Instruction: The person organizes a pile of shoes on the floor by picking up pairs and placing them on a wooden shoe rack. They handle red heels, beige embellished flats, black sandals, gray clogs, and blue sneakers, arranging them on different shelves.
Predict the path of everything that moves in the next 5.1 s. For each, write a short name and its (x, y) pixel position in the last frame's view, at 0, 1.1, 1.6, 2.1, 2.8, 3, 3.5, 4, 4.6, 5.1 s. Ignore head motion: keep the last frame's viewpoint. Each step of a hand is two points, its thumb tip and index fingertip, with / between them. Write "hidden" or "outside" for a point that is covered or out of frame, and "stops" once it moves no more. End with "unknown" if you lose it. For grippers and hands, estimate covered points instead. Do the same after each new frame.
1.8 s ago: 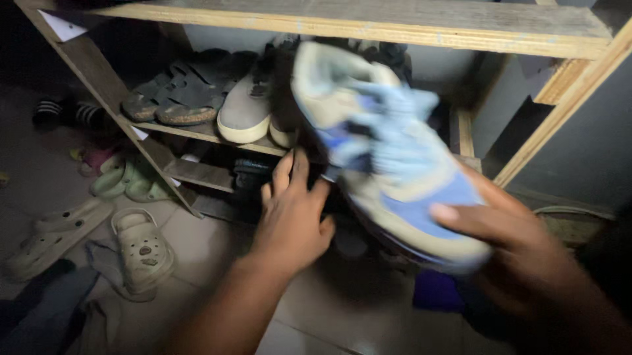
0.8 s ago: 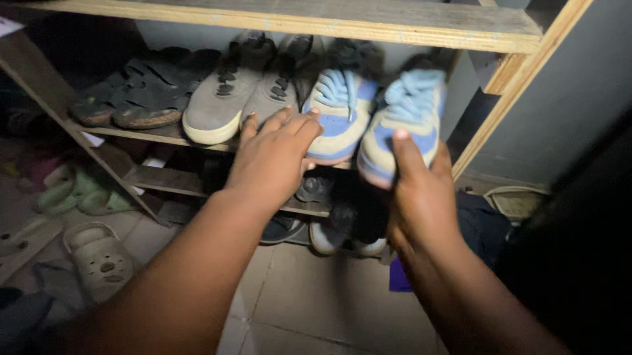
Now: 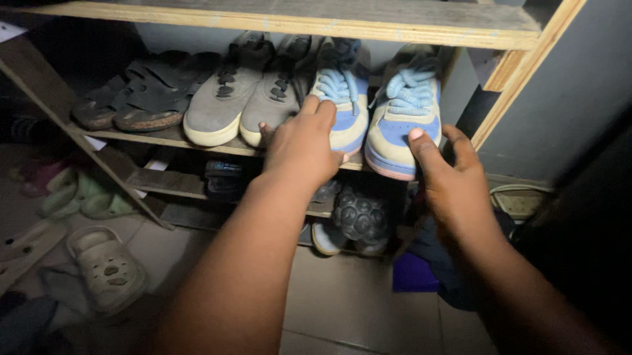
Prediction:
blue and cream sneaker: (405, 113) (389, 122) (337, 166) (337, 166) (326, 149) (329, 147) (323, 116) (317, 114) (329, 102) (338, 103)
blue and cream sneaker: (339, 97) (302, 85) (333, 98) (351, 100) (378, 105) (387, 109) (398, 113) (424, 129) (389, 134) (370, 127)
left hand: (341, 164)/(331, 121) (299, 131)/(281, 83) (332, 158)/(328, 108) (338, 175)/(301, 115) (345, 178)/(324, 130) (349, 183)/(333, 134) (325, 152)/(334, 121) (300, 147)/(294, 117) (344, 148)/(334, 118) (352, 151)/(340, 110)
right hand: (414, 138)/(434, 133) (384, 145)/(397, 130) (379, 148)/(358, 142) (373, 109)/(354, 115) (407, 108)/(391, 117) (421, 94)/(404, 94) (419, 111)/(415, 94) (455, 163)/(459, 130) (398, 172)/(417, 142) (359, 190)/(361, 125)

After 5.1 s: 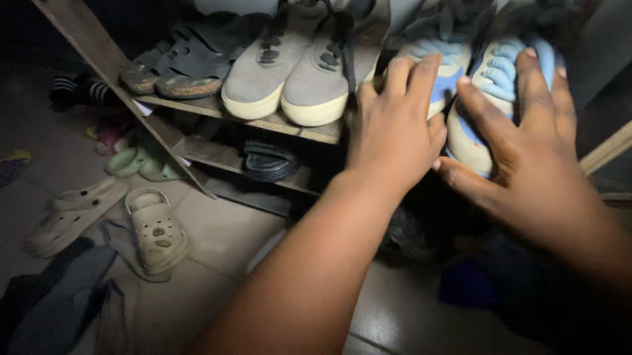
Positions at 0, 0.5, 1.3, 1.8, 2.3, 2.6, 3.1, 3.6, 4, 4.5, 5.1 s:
blue and cream sneaker: (434, 64) (415, 71) (431, 138) stops
blue and cream sneaker: (499, 89) (482, 79) (496, 149) stops
beige flat with blue heel trim: (114, 316) (114, 316) (114, 316) (114, 316) (101, 325) (139, 304) (182, 279) (182, 316) (180, 309) (155, 309) (178, 307)
black slide sandal with gray sole: (64, 301) (64, 301) (64, 301) (64, 301) (64, 301) (64, 301) (64, 301) (62, 293) (91, 288) (81, 281) (106, 259)
left hand: (439, 126)/(433, 75) (431, 117)/(420, 94) (298, 252)/(305, 199) outside/(106, 343) outside (155, 343)/(151, 331) (67, 323)/(66, 309) (3, 330)/outside (35, 318)/outside (50, 319)/(3, 328) (120, 309)/(83, 276)
right hand: (443, 174)/(462, 93) (440, 145)/(452, 85) (368, 148)/(383, 82) outside/(92, 332) outside/(105, 321) (147, 296)/(152, 290) (166, 293)/(177, 254) (176, 301)/(166, 284) (181, 302)/(170, 291) (137, 304)/(134, 285) (188, 327)/(172, 295)

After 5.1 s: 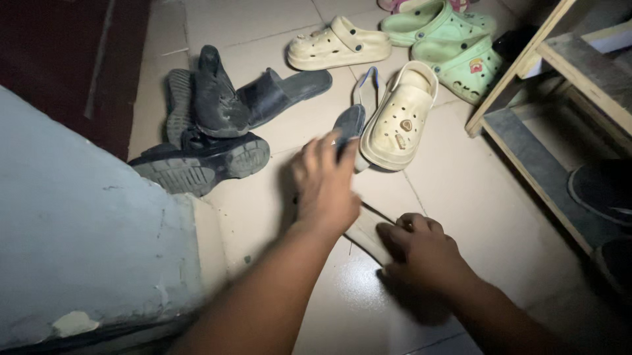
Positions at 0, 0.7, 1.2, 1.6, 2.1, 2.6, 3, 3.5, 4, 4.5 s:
beige flat with blue heel trim: (375, 235) (391, 223) (444, 252) (459, 214) hidden hidden hidden hidden hidden hidden
beige flat with blue heel trim: (365, 99) (362, 103) (360, 126) (396, 192) hidden hidden hidden hidden hidden hidden
black slide sandal with gray sole: (346, 133) (296, 176) stops
left hand: (354, 197)/(357, 142) (389, 130)/(369, 132) (359, 176)/(358, 159) (423, 173)/(410, 177) unknown
right hand: (387, 270)/(386, 223) (405, 283)/(408, 235) (428, 283)/(433, 262) (463, 248)/(475, 252) unknown

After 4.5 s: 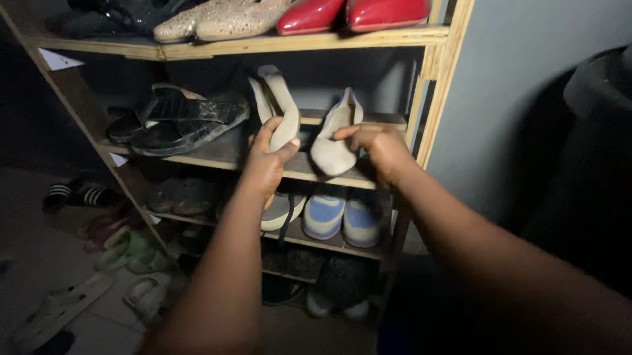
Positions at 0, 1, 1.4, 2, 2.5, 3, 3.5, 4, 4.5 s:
beige flat with blue heel trim: (338, 136) hidden hidden (331, 124) (338, 136) (344, 135) (350, 135) (349, 128) (363, 103)
beige flat with blue heel trim: (276, 106) (356, 76) (363, 103) (391, 99) (392, 115) (397, 121) (396, 128) (395, 124) (384, 132)
left hand: (298, 142)/(286, 118) (371, 100)/(352, 73) (336, 121)/(334, 89) (326, 150)/(326, 143) (320, 139)/(318, 120) (323, 171)/(313, 140) (299, 138)/(288, 128) (318, 132)/(314, 136) (350, 117)/(331, 109)
right hand: (352, 142)/(340, 141) (336, 136)/(351, 93) (332, 144)/(354, 123) (343, 145)/(347, 123) (359, 144)/(378, 101) (367, 189)/(367, 141) (407, 136)/(405, 89) (367, 173)/(367, 138) (364, 155)/(404, 100)

